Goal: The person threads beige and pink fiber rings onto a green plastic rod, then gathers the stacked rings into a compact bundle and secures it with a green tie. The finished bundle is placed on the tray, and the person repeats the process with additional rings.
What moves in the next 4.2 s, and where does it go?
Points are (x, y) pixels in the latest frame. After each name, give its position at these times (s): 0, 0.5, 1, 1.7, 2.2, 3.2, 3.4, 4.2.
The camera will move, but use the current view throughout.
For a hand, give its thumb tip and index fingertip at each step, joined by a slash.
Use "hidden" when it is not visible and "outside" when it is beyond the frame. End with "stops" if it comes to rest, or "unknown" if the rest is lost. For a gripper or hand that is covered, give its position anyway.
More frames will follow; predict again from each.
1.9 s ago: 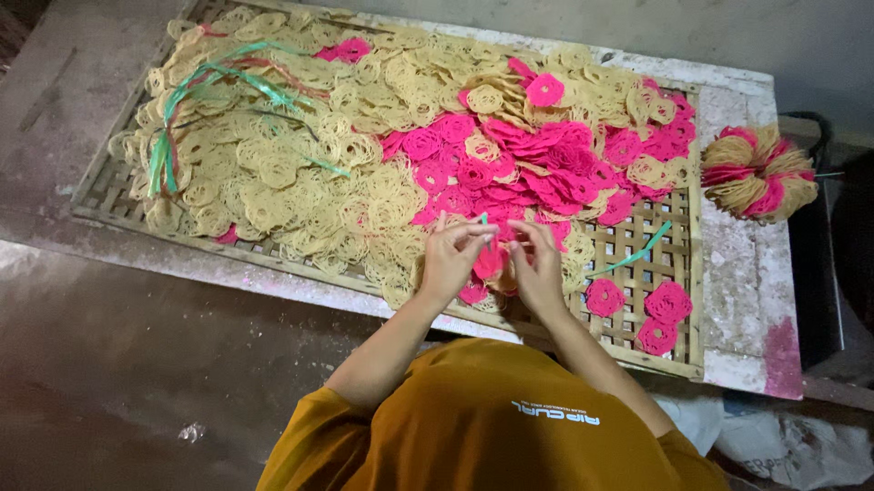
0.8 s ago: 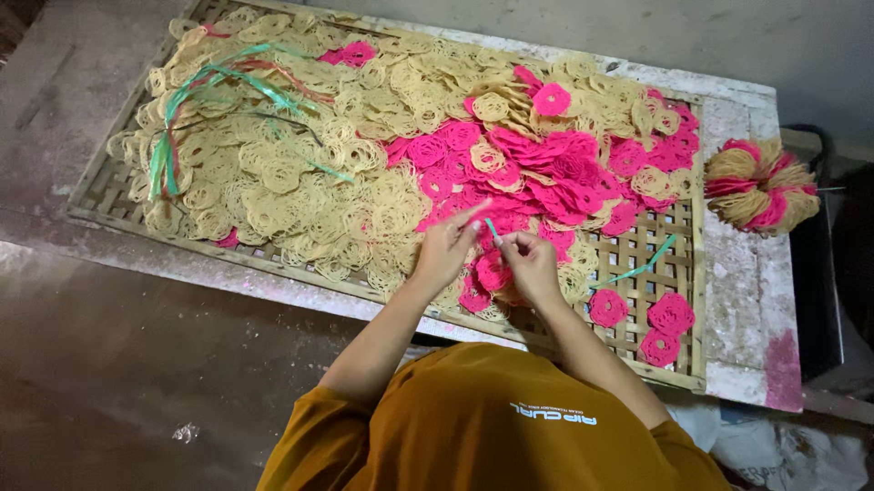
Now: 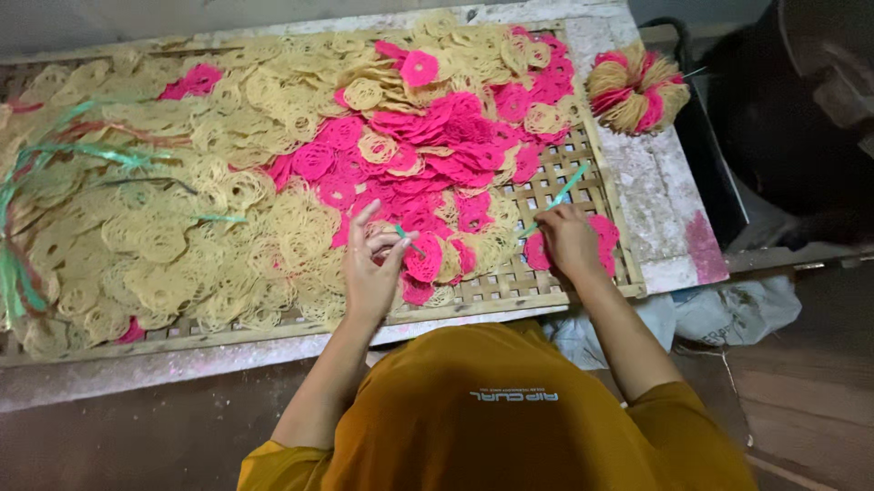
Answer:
green plastic strip with threaded rings: (462, 255) (524, 225) (543, 203) (548, 198) (564, 199) (561, 192) (553, 192) (550, 199)
beige fiber ring: hidden hidden hidden (416, 160) (456, 186) hidden hidden hidden
left hand: (405, 243)/(389, 214) (507, 200)/(517, 194) (459, 230)/(466, 225) (424, 180)/(429, 159) (441, 192)/(446, 187) (516, 215)/(522, 205) (472, 189)/(481, 172) (445, 204)/(449, 195)
right hand: (541, 223)/(536, 213) (584, 195)/(583, 192) (599, 170)/(602, 166) (491, 222)/(486, 220) (500, 212)/(499, 210) (530, 218)/(525, 198) (517, 214)/(504, 211) (479, 219)/(475, 219)

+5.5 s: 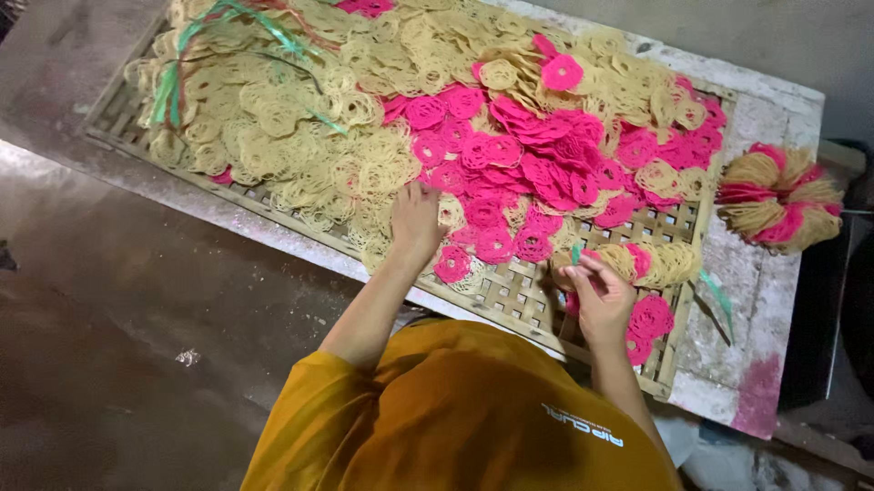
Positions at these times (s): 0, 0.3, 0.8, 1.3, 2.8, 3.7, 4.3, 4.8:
beige fiber ring: (447, 211) (459, 211) (538, 258) (555, 257) hidden hidden hidden hidden
pale cream fiber ring: (468, 277) (468, 277) (468, 277) (468, 277) (468, 277) (522, 256) (540, 239) (602, 294)
left hand: (448, 227)/(436, 191) (458, 217)/(456, 202) (533, 251)/(544, 237) (542, 251)/(554, 238) (494, 250)/(483, 243) (506, 269)/(507, 232) (516, 236)/(527, 226) (528, 281)/(538, 283)
right hand: (574, 270)/(575, 258) (558, 269)/(556, 261) (548, 263)/(552, 262) (557, 254)/(565, 258) (551, 269)/(551, 266) (559, 265)/(559, 261) (568, 266)/(569, 265) (565, 268)/(569, 264)

